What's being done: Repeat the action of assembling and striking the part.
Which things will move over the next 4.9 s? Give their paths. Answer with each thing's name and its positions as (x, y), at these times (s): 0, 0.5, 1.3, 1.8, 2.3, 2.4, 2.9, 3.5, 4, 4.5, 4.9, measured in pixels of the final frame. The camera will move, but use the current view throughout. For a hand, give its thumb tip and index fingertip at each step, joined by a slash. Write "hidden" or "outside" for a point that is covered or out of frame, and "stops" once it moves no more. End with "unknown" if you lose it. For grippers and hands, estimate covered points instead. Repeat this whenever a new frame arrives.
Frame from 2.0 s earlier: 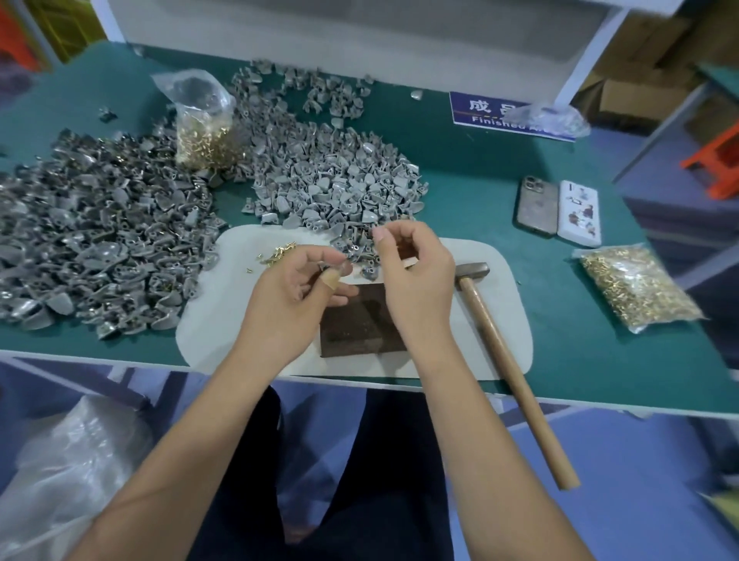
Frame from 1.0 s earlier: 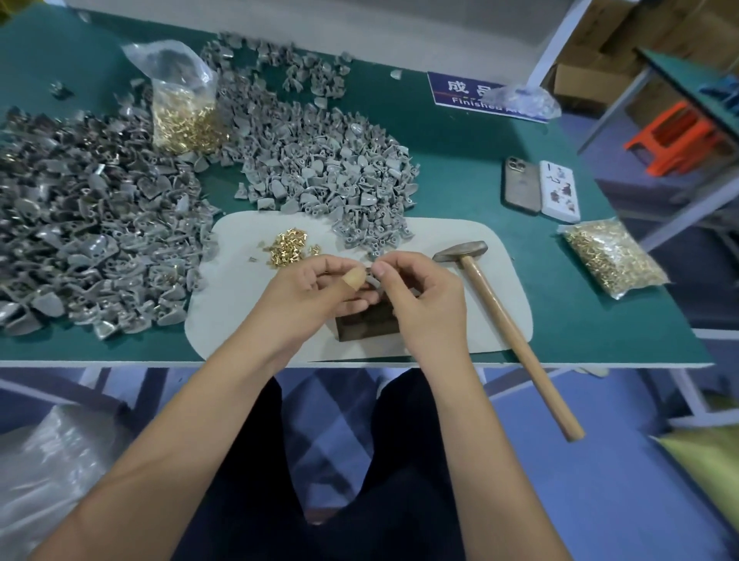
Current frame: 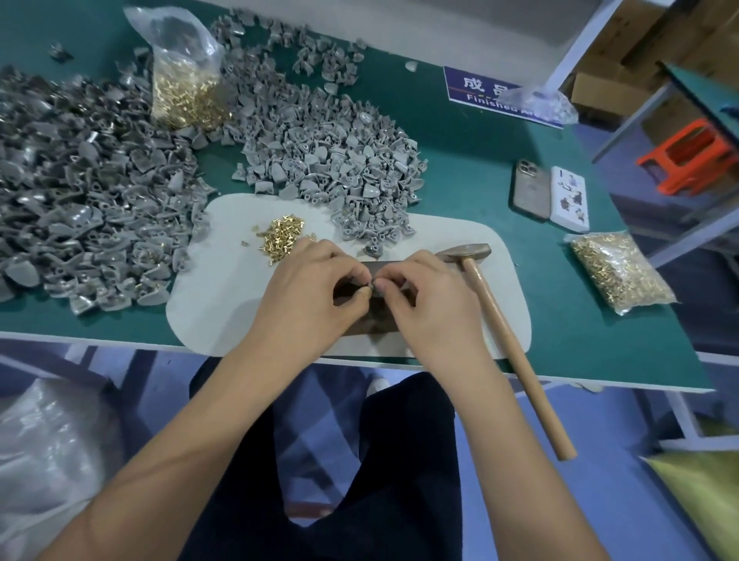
wooden-handled hammer: (509, 342) (509, 342) (509, 342) (509, 342) (509, 342) (509, 342) (523, 337) (482, 339) (500, 326) (481, 340) (534, 327)
right hand: (379, 281)/(373, 281) (380, 283)/(374, 284) (379, 279)/(369, 284) (377, 278)/(370, 288) (381, 279)/(374, 289) (377, 284)/(369, 287) (490, 288)/(497, 285) (436, 285)/(423, 275) (447, 268)/(440, 242) (433, 286)/(422, 258) (501, 275)/(498, 243)

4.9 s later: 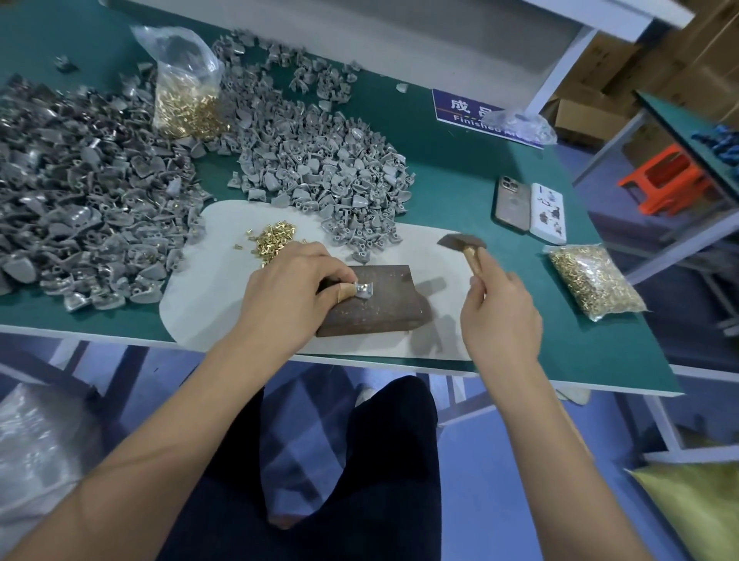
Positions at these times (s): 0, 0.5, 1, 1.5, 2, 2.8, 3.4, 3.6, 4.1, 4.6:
wooden-handled hammer: (512, 330) (477, 337) stops
small grey plastic part: (364, 290) (337, 271) (164, 248) (108, 218) hidden hidden hidden hidden hidden hidden
left hand: (355, 284)/(354, 279) (331, 274)/(332, 266) (149, 259)/(151, 247) (81, 250)/(74, 222) (180, 248)/(186, 230) (277, 276)/(283, 270) (277, 277)/(284, 271) (286, 269)/(293, 263) (344, 238)/(343, 234) (350, 233)/(352, 227)
right hand: (481, 280)/(478, 250) (346, 270)/(341, 265) (170, 242)/(165, 242) (117, 199)/(113, 205) (268, 182)/(265, 189) (308, 240)/(296, 234) (318, 214)/(315, 216) (365, 220)/(364, 217) (383, 227)/(380, 223) (382, 228)/(378, 224)

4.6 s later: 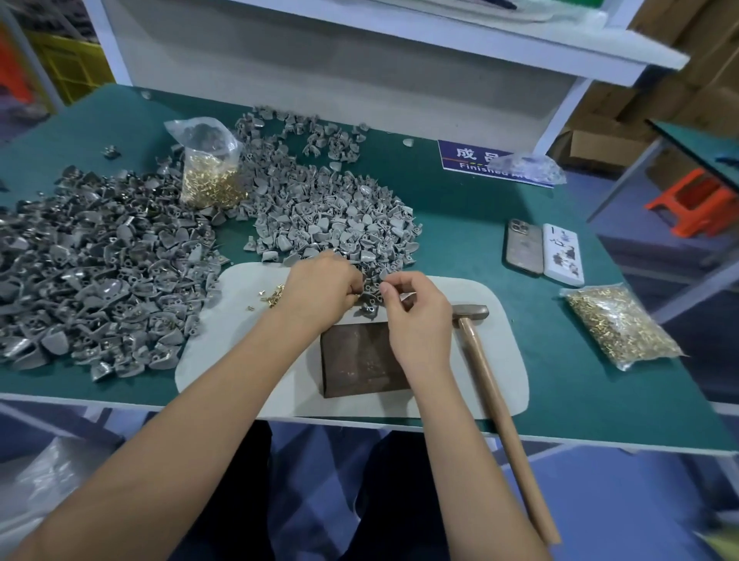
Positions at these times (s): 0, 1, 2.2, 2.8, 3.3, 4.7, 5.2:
wooden-handled hammer: (500, 414) (500, 414) (500, 414) (500, 414) (500, 414) (466, 374) (459, 378)
small grey plastic part: (363, 296) (387, 350) (362, 346) (361, 342) (364, 344) stops
left hand: (357, 289)/(360, 283) (384, 356)/(376, 347) (352, 351)/(360, 345) (349, 354)/(358, 343) (357, 348)/(360, 339) stops
right hand: (387, 286)/(382, 282) (387, 288)/(384, 284) (369, 343)/(363, 340) (368, 331)/(359, 322) (373, 340)/(367, 341) (414, 321)/(417, 348) (400, 332)/(411, 357)

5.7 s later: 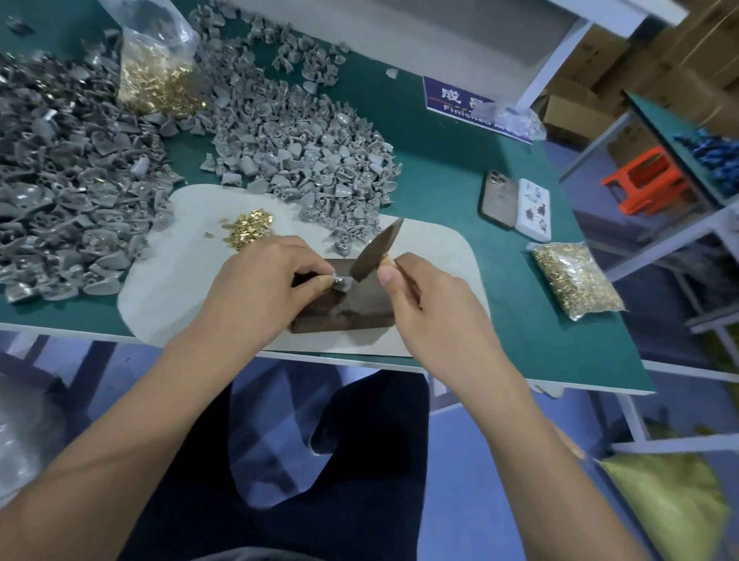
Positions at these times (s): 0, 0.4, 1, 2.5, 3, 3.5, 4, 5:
wooden-handled hammer: (445, 318) (502, 344) (479, 351) stops
small grey plastic part: (342, 282) (344, 284) (291, 261) hidden hidden hidden hidden hidden
bunch of grey plastic parts: (307, 150) (307, 150) (307, 150) (307, 150) (307, 150) (318, 157) (318, 177) (342, 200)
left hand: (331, 275)/(333, 271) (332, 278)/(334, 274) (281, 263)/(284, 254) (187, 222)/(192, 206) (269, 165)/(254, 140) (287, 125)/(265, 98) (304, 130)/(291, 127) (326, 164)/(340, 157)
right hand: (386, 268)/(400, 295) (443, 276)/(439, 271) (306, 263)/(301, 254) (217, 209)/(220, 210) (334, 171)/(340, 167) (355, 121)/(373, 125) (339, 126)/(336, 131) (436, 192)/(410, 199)

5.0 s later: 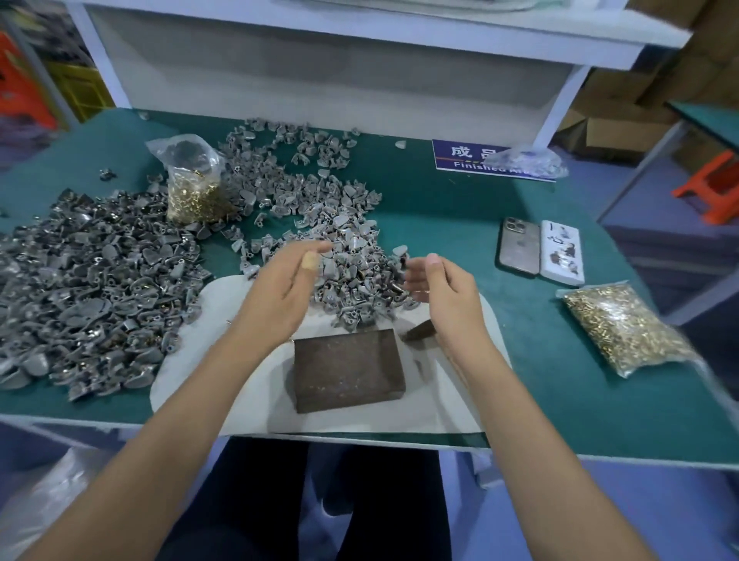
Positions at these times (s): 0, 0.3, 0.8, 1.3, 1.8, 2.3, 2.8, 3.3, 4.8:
small grey plastic part: hidden hidden hidden (346, 320) (269, 316) (247, 310) (249, 310) (277, 328) (322, 362)
bunch of grey plastic parts: (352, 272) (335, 262) stops
left hand: (315, 252)/(332, 242) (278, 313)/(281, 298) (254, 345)/(278, 326) (265, 339)/(277, 324) (264, 335)/(263, 302) (242, 316)/(241, 304) (243, 316)/(242, 308) (269, 328)/(269, 324) (317, 362)/(321, 350)
right hand: (431, 259)/(406, 268) (357, 308)/(353, 312) (333, 320)/(366, 313) (349, 314)/(355, 310) (272, 323)/(275, 302) (286, 332)/(294, 329) (287, 331)/(309, 333) (354, 297)/(336, 302) (330, 358)/(322, 360)

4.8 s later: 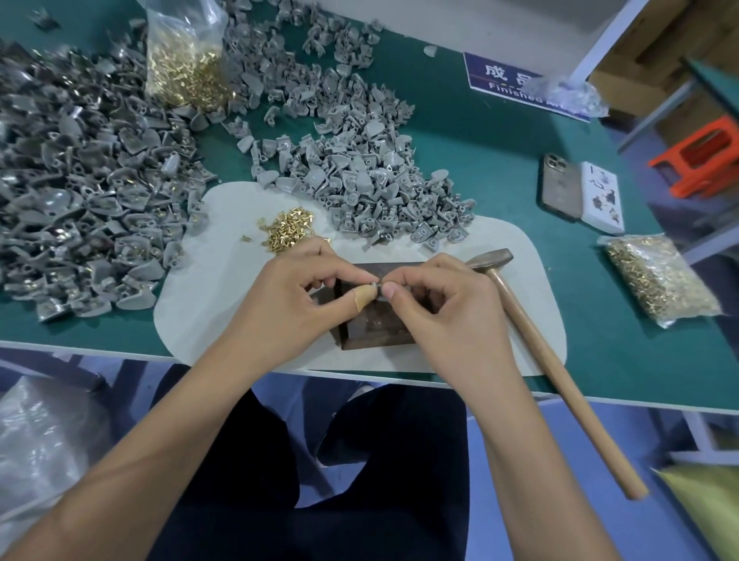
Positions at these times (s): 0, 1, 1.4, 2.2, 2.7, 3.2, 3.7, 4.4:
wooden-handled hammer: (552, 368) (552, 368) (552, 368) (528, 352) (516, 342) (539, 339) (564, 372) (554, 385)
small grey plastic part: (380, 290) (377, 289) (383, 290) (383, 290) (382, 289) (382, 290) (383, 290) (201, 251)
left hand: (375, 290)/(380, 276) (372, 289)/(376, 276) (373, 288)/(377, 277) (370, 285)/(372, 277) (370, 284)/(369, 277) (370, 285)/(370, 280) (368, 286)/(371, 280) (193, 259)/(195, 243)
right hand: (388, 287)/(381, 287) (388, 283)/(376, 292) (448, 253)/(441, 248) (453, 274)/(443, 281) (446, 260)/(442, 272) (476, 251)/(467, 261) (498, 285)/(488, 266) (222, 248)/(211, 250)

